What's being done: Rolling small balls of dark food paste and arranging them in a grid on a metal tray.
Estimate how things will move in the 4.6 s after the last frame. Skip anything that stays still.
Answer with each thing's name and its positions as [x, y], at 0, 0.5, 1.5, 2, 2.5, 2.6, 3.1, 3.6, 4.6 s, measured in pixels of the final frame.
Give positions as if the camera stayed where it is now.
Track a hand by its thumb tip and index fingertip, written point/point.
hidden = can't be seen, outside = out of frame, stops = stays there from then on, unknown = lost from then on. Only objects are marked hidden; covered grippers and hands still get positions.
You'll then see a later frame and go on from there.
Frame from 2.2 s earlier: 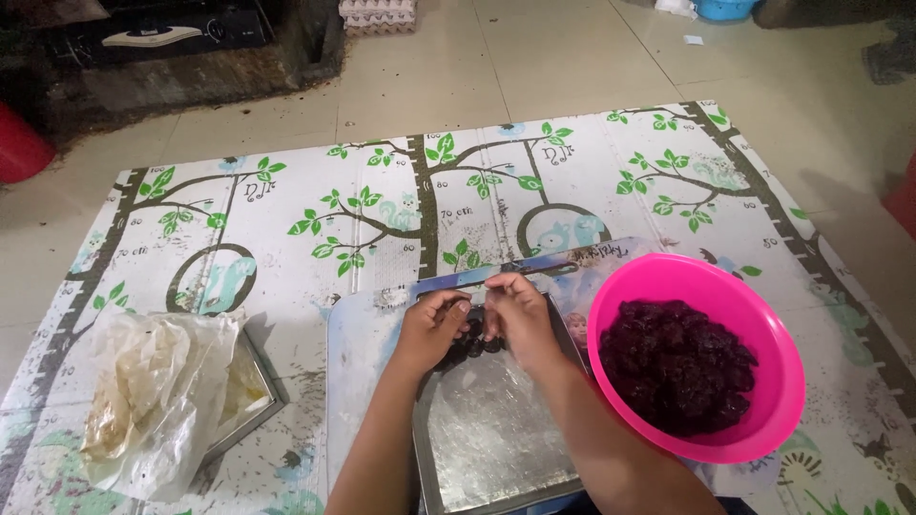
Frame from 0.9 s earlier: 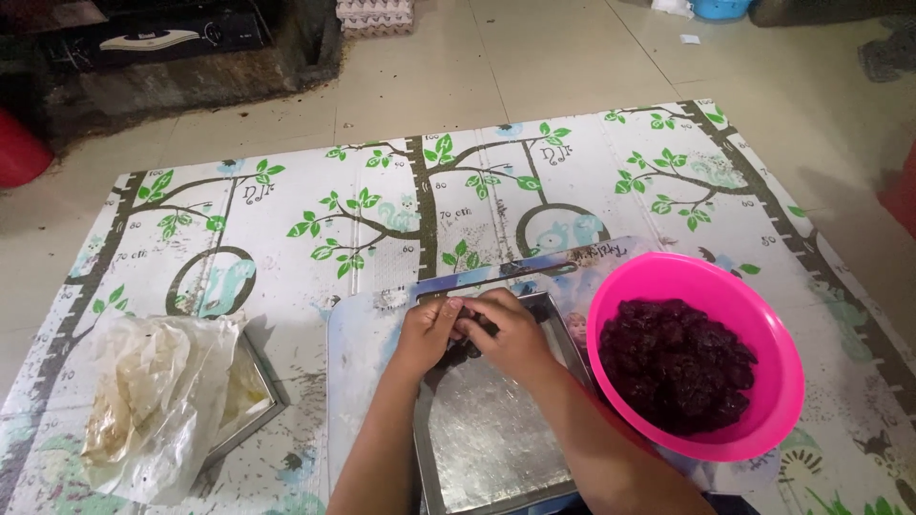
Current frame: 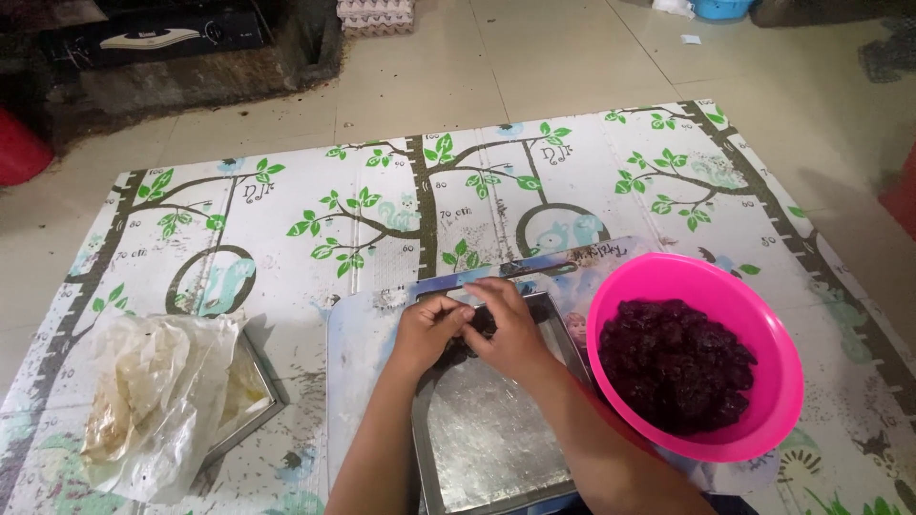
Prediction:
left hand: [466, 311]/[468, 312] [453, 303]/[463, 311] [470, 318]/[474, 324] [466, 311]/[476, 321] [475, 317]/[468, 330] [473, 316]/[468, 332] [470, 314]/[473, 317] stops
right hand: [464, 325]/[465, 287] [462, 325]/[458, 302] [467, 321]/[471, 310] [462, 329]/[461, 294] [464, 322]/[461, 312] [463, 320]/[460, 306] [467, 321]/[455, 300] [464, 328]/[464, 313] [462, 335]/[470, 305]

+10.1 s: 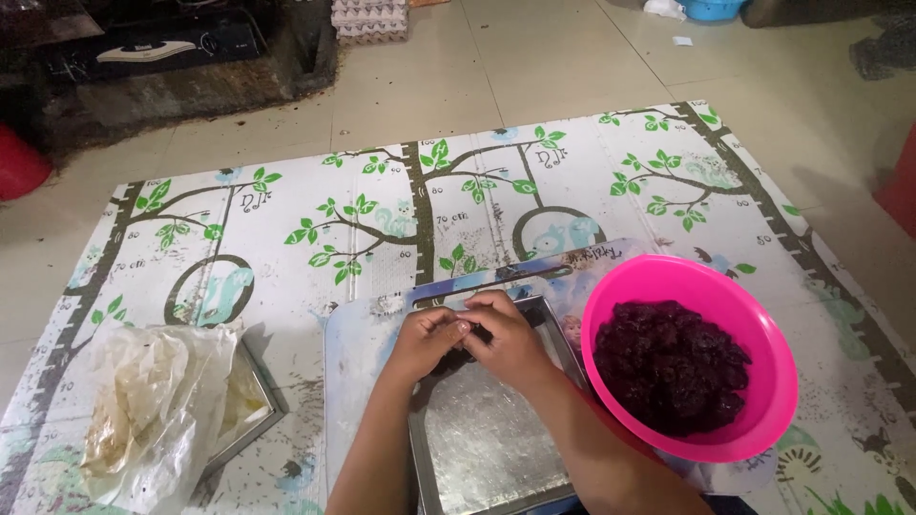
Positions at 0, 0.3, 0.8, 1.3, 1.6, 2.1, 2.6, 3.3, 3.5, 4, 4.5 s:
small ball of dark paste: [477, 330] [475, 328] [469, 316] [467, 310] stops
left hand: [464, 325]/[462, 333] [460, 322]/[463, 331] [450, 311]/[461, 312] [459, 314]/[461, 309] [457, 314]/[462, 304] [453, 314]/[457, 307] [448, 307]/[455, 304] [453, 309]/[457, 309] stops
right hand: [459, 331]/[458, 318] [459, 334]/[454, 311] [464, 325]/[456, 300] [472, 319]/[472, 284] [474, 311]/[466, 301] [464, 322]/[472, 287] [469, 319]/[475, 296] [470, 320]/[469, 300] [466, 324]/[466, 301] [466, 324]/[471, 291] [468, 318]/[465, 309]

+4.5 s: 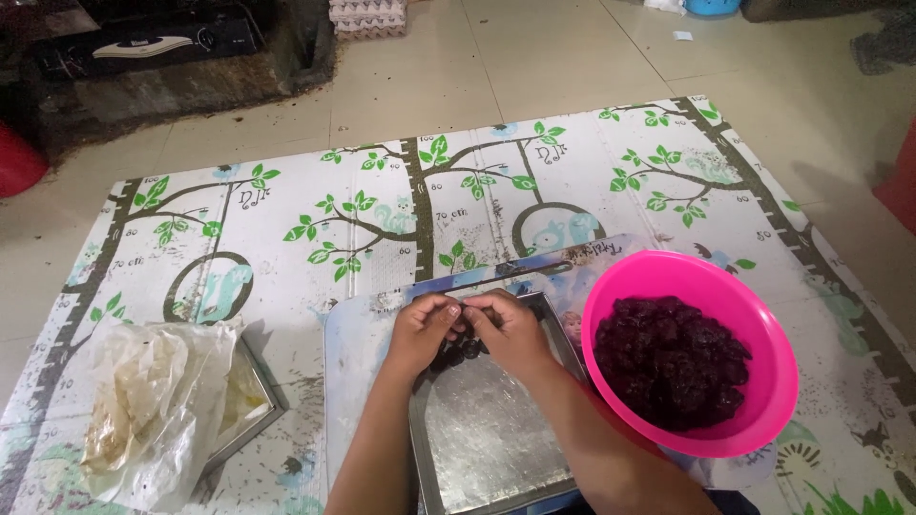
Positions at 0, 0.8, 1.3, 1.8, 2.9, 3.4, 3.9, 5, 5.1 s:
left hand: [456, 307]/[459, 307] [461, 308]/[459, 292] [458, 308]/[458, 293] [459, 310]/[460, 302] [455, 306]/[455, 287] [458, 309]/[460, 295] [448, 303]/[454, 285] [452, 303]/[453, 294] [439, 293]/[439, 281]
right hand: [469, 313]/[466, 304] [475, 310]/[474, 290] [471, 314]/[471, 294] [471, 316]/[471, 296] [472, 315]/[472, 301] [476, 313]/[474, 298] [475, 313]/[470, 297] [463, 323]/[463, 300] [458, 335]/[458, 313]

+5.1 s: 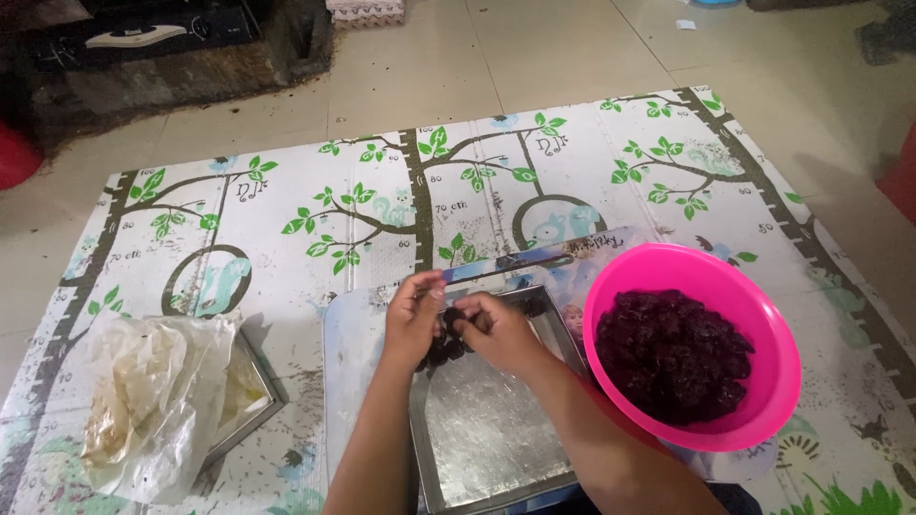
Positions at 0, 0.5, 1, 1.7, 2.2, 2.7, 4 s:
small ball of dark paste: [452, 316] [426, 389] [417, 381] stops
left hand: [438, 287]/[438, 275] [395, 283]/[427, 274] [394, 284]/[428, 275] [409, 285]/[431, 271] [412, 286]/[435, 275] [413, 287]/[439, 277] [426, 289]/[444, 281]
right hand: [457, 329]/[456, 307] [432, 400]/[441, 387] [433, 387]/[426, 379] [441, 395]/[459, 401] [617, 360]/[617, 339] [654, 400]/[627, 363] [649, 350]/[641, 324]

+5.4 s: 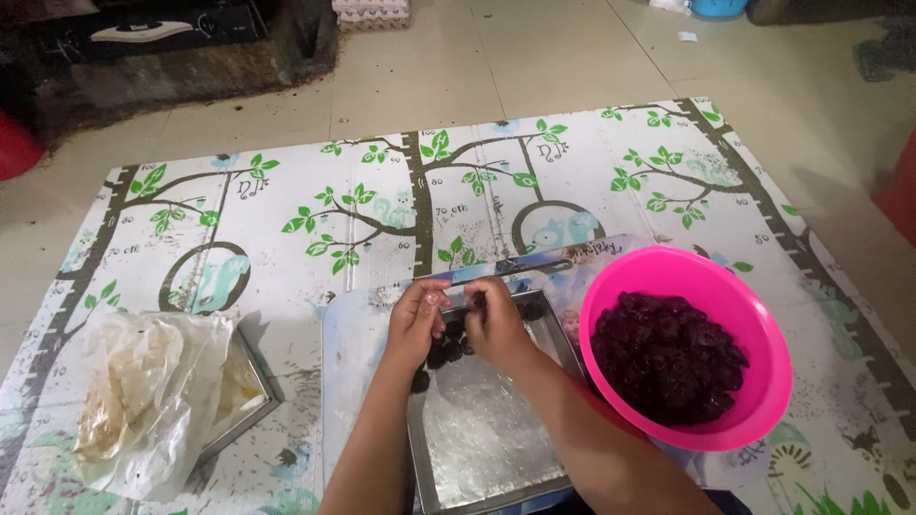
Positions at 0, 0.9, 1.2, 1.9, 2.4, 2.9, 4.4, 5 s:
small lump of dark paste: [474, 302] [459, 300] [456, 304] [466, 317] [462, 305] [454, 298] [467, 318] [468, 318]
left hand: [431, 292]/[446, 286] [451, 298]/[455, 301] [456, 305]/[454, 315] [456, 315]/[459, 319] [459, 306]/[451, 319] [447, 292]/[455, 313] [465, 317]/[452, 335] [454, 305]/[449, 335]
right hand: [479, 310]/[467, 294] [459, 314]/[458, 289] [451, 316]/[447, 286] [455, 314]/[448, 306] [453, 305]/[451, 288] [462, 302]/[457, 292] [459, 314]/[455, 306] [450, 318]/[451, 304]

